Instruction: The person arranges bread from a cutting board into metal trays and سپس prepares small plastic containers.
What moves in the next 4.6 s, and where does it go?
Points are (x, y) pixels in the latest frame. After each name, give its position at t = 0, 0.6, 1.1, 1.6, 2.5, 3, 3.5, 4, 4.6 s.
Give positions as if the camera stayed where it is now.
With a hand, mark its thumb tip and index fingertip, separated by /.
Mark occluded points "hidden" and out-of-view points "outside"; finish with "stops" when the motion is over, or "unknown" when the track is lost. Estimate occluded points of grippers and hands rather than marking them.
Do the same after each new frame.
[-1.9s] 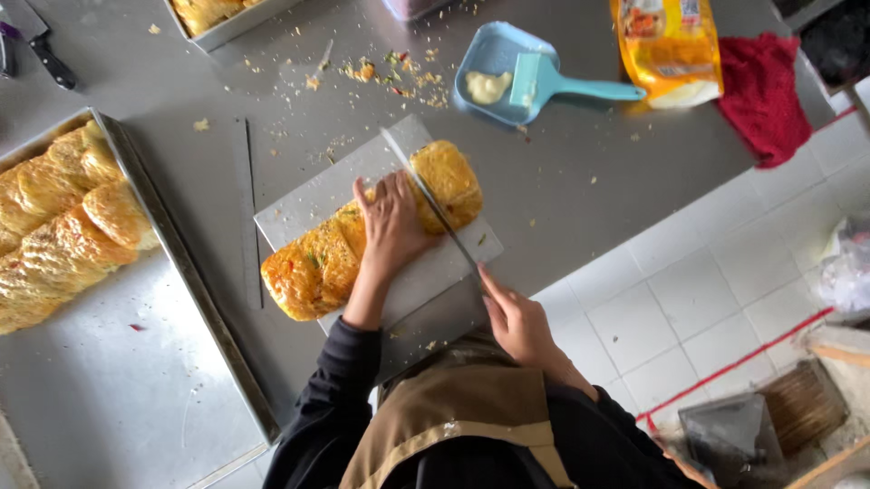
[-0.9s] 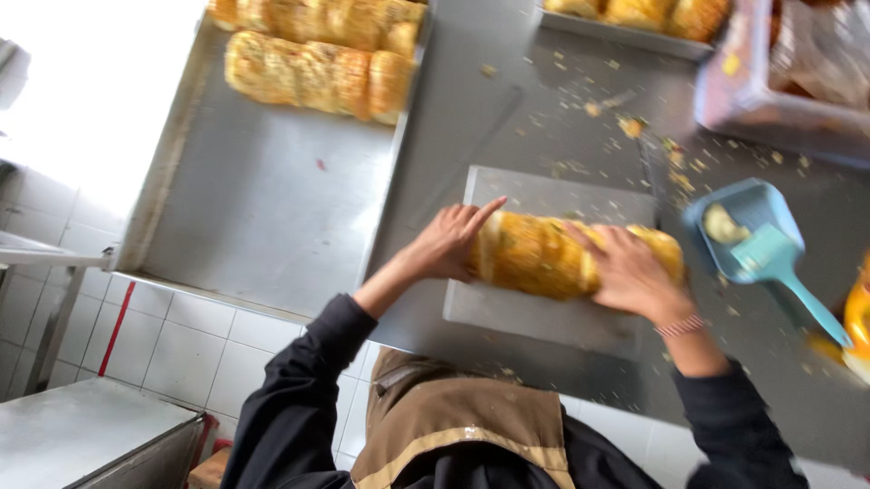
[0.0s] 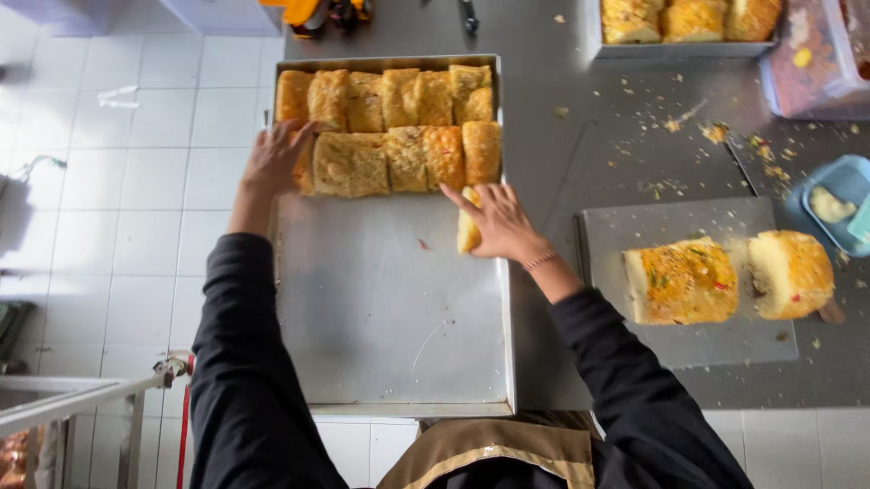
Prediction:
small rectangular metal baking pan: (682, 24) (682, 24) (682, 24) (682, 24) (682, 24) (682, 24) (682, 24) outside (620, 81)
orange-crusted bread end piece: (299, 160) (262, 186) stops
golden herb bread slice: (655, 284) (655, 284) (633, 271) (391, 273) (378, 224) (371, 231) stops
golden bread slice with red flecks: (707, 281) (707, 281) (707, 281) (707, 281) (667, 270) (336, 247) stops
golden bread end piece: (790, 274) (764, 233) (786, 207) (447, 256) (412, 227) stops
left hand: (297, 190)/(313, 122) (653, 321)/(658, 211) (628, 302)/(654, 217) (419, 291)/(372, 215) (425, 267)/(392, 205) (327, 317)/(274, 288) (459, 214)/(437, 167) (573, 196)/(568, 146) (557, 153)/(549, 107)
right hand: (469, 256)/(443, 186) (757, 286)/(737, 183) (757, 244)/(818, 150) (438, 289)/(441, 217) (667, 313)/(638, 233) (354, 254)/(313, 222) (576, 109)/(596, 58) (596, 62)/(605, 26) (583, 11)/outside

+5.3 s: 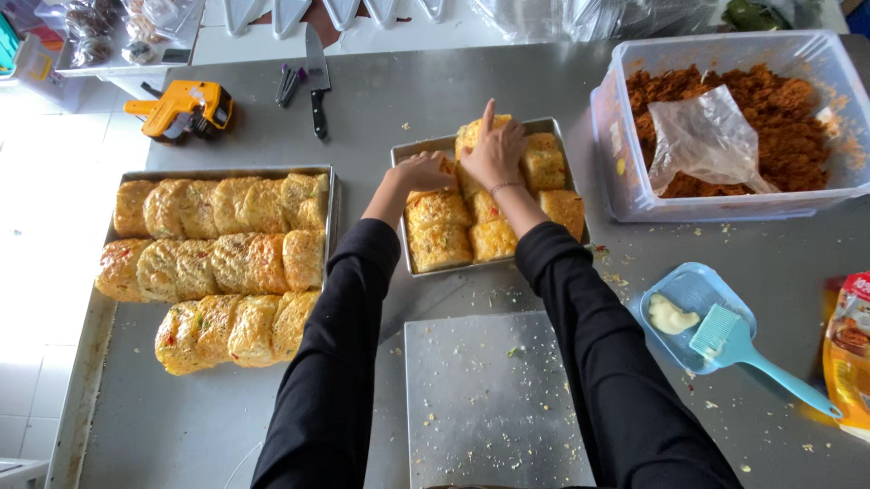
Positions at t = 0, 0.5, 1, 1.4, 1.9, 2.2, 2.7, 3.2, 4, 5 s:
orange-topped bread piece: (435, 173) (435, 159) (206, 203) (101, 371) (146, 344) (77, 385) stops
pale golden bread slice: (483, 136) (485, 129) (488, 138) (421, 243) (182, 437) outside outside outside outside (59, 477)
left hand: (457, 184)/(444, 155) (455, 174)/(434, 145) (184, 215)/(213, 188) (111, 363)/(75, 352) (175, 328)/(120, 315) (132, 410)/(132, 382) outside/(93, 488) outside/(138, 465) (133, 443)/(192, 416) (159, 446)/(78, 436)
right hand: (462, 146)/(494, 92) (466, 131)/(508, 81) (510, 82)/(483, 86) (495, 178)/(444, 173) (298, 356)/(278, 316) (202, 427)/(235, 330) outside/(117, 467) outside outside/(129, 437) (170, 379)/(106, 336)

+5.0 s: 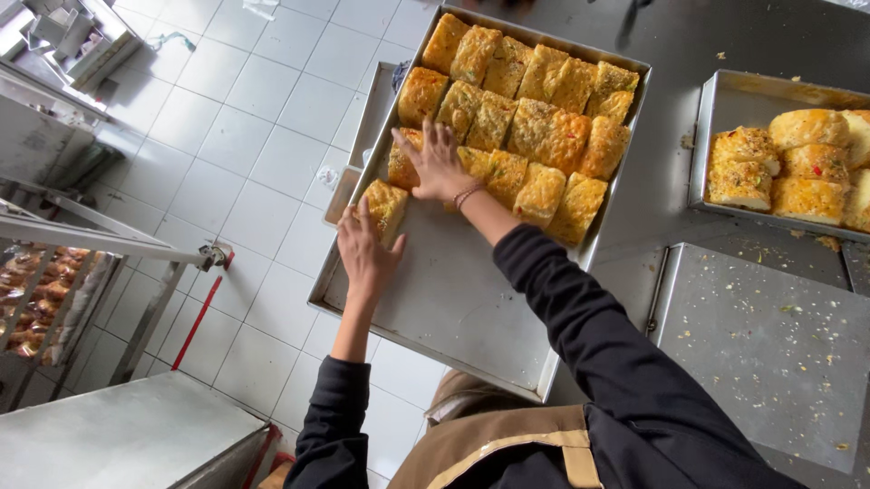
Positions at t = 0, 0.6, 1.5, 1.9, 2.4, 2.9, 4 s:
pale golden bread slice: (382, 212) (395, 197) (433, 154) (440, 154) stops
yellow bread slice: (809, 130) (809, 130) (809, 130) (809, 130) (809, 130) (820, 78) (360, 190)
browned sesame bread end piece: (859, 201) (859, 201) (859, 201) (859, 201) (851, 171) outside (392, 212)
left hand: (401, 237)/(359, 197) (407, 219)/(378, 182) (429, 191)/(446, 129) (407, 191)/(453, 130) (797, 90)/(716, 72) (803, 83)/(740, 66) (360, 224)/(381, 176)
right hand: (411, 188)/(394, 123) (435, 156)/(429, 82) (473, 193)/(468, 136) (759, 184)/(794, 130) (811, 205)/(820, 141) outside (395, 243)/(403, 167)

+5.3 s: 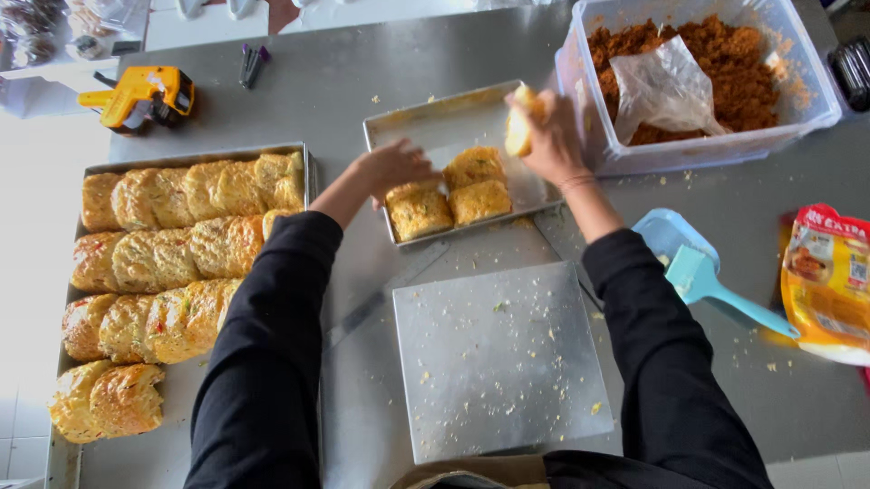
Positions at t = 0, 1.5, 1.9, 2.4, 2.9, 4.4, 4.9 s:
herb-topped bread slice: (412, 183) (196, 386) (189, 388) (178, 406) stops
round golden bread piece: (523, 122) (240, 385) (218, 396) stops
golden seeded bread slice: (420, 215) (420, 215) (420, 215) (455, 226) (443, 210) (258, 401) (258, 401)
bread slice with chili topping: (474, 167) (474, 167) (474, 167) (497, 172) (606, 188) (300, 394) (300, 394)
orange-glazed bread slice: (480, 202) (480, 202) (480, 202) (480, 202) (480, 202) (480, 202) (459, 193)
left hand: (372, 208)/(442, 183) (224, 415)/(205, 342) (201, 416)/(210, 348) (436, 239)/(467, 213) (432, 225)/(466, 186) (261, 416)/(238, 349) outside
right hand: (524, 148)/(512, 101) (264, 408)/(209, 355) (376, 277)/(364, 235) (478, 177)/(518, 128) (636, 181)/(613, 158) (338, 341)/(320, 275) (459, 193)/(497, 130)

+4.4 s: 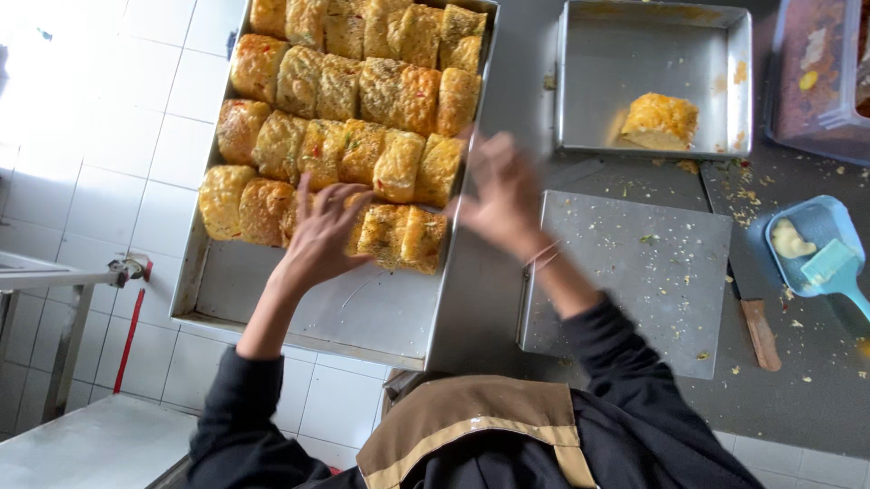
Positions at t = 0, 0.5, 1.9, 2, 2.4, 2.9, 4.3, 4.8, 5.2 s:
square metal baking pan: (628, 283) (628, 283) (567, 244) (532, 194) (531, 152) (579, 90) (594, 269) stops
small rectangular metal baking pan: (652, 79) (652, 79) (652, 79) (652, 79) (652, 79) (652, 79) (670, 76) outside (717, 67)
long steel ruler: hidden hidden hidden hidden (551, 201) (540, 200) (844, 224) (786, 147) (716, 55)
orange-glazed bread slice: (659, 121) (611, 99) (433, 213) stops
left hand: (370, 263)/(368, 194) (300, 335)/(259, 318) (459, 280)/(478, 278) (419, 281)/(440, 273) (438, 230)/(448, 256) (502, 195)/(517, 205) (608, 141)/(599, 125) (682, 4)/(666, 32) (593, 107)/(612, 143)
right hand: (453, 215)/(475, 137) (601, 103)/(675, 40) (689, 233)/(675, 230) (590, 204)/(596, 198) (583, 221)/(589, 216) (580, 245)/(582, 238) (794, 289)/(774, 292) (766, 226)/(784, 211) (698, 158)/(724, 125)

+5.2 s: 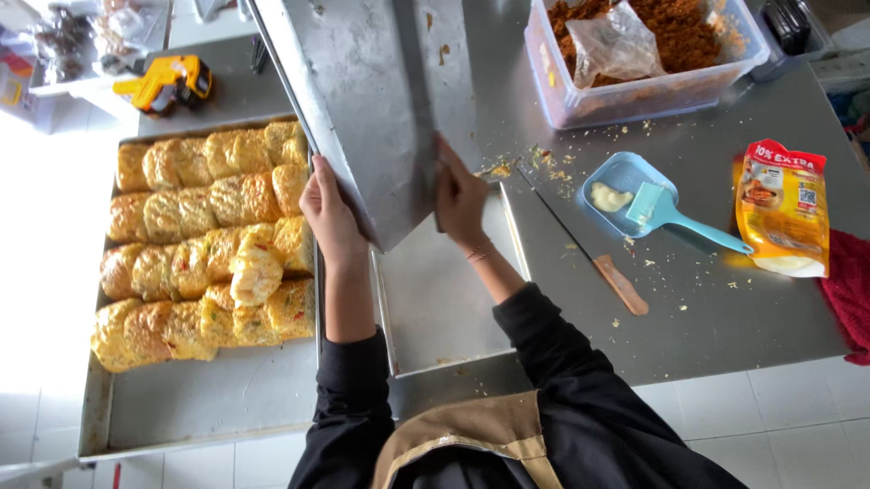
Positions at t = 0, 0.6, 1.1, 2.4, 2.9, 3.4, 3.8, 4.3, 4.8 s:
square metal baking pan: (449, 285) (449, 285) (449, 285) (388, 262) (337, 222) (311, 232) (295, 297) outside outside
small rectangular metal baking pan: (374, 109) (289, 98) (371, 55) (386, 130) (386, 130) (386, 130) (386, 130) hidden hidden
long steel ruler: (419, 95) (523, 183) (547, 247) (467, 219) (378, 258) (446, 209) (423, 241) (210, 430) outside
left hand: (314, 160)/(350, 178) (316, 156)/(323, 167) (378, 114)/(370, 117) (450, 324)/(441, 335) (312, 354)/(334, 341) (290, 373)/(316, 360) (278, 457)/(303, 431) outside outside
right hand: (439, 166)/(437, 138) (537, 229)/(548, 221) (560, 300)/(567, 291) (473, 215)/(461, 214) (430, 316)/(435, 319) (441, 240)/(442, 253) (422, 250)/(427, 254) (268, 461)/(298, 460) outside

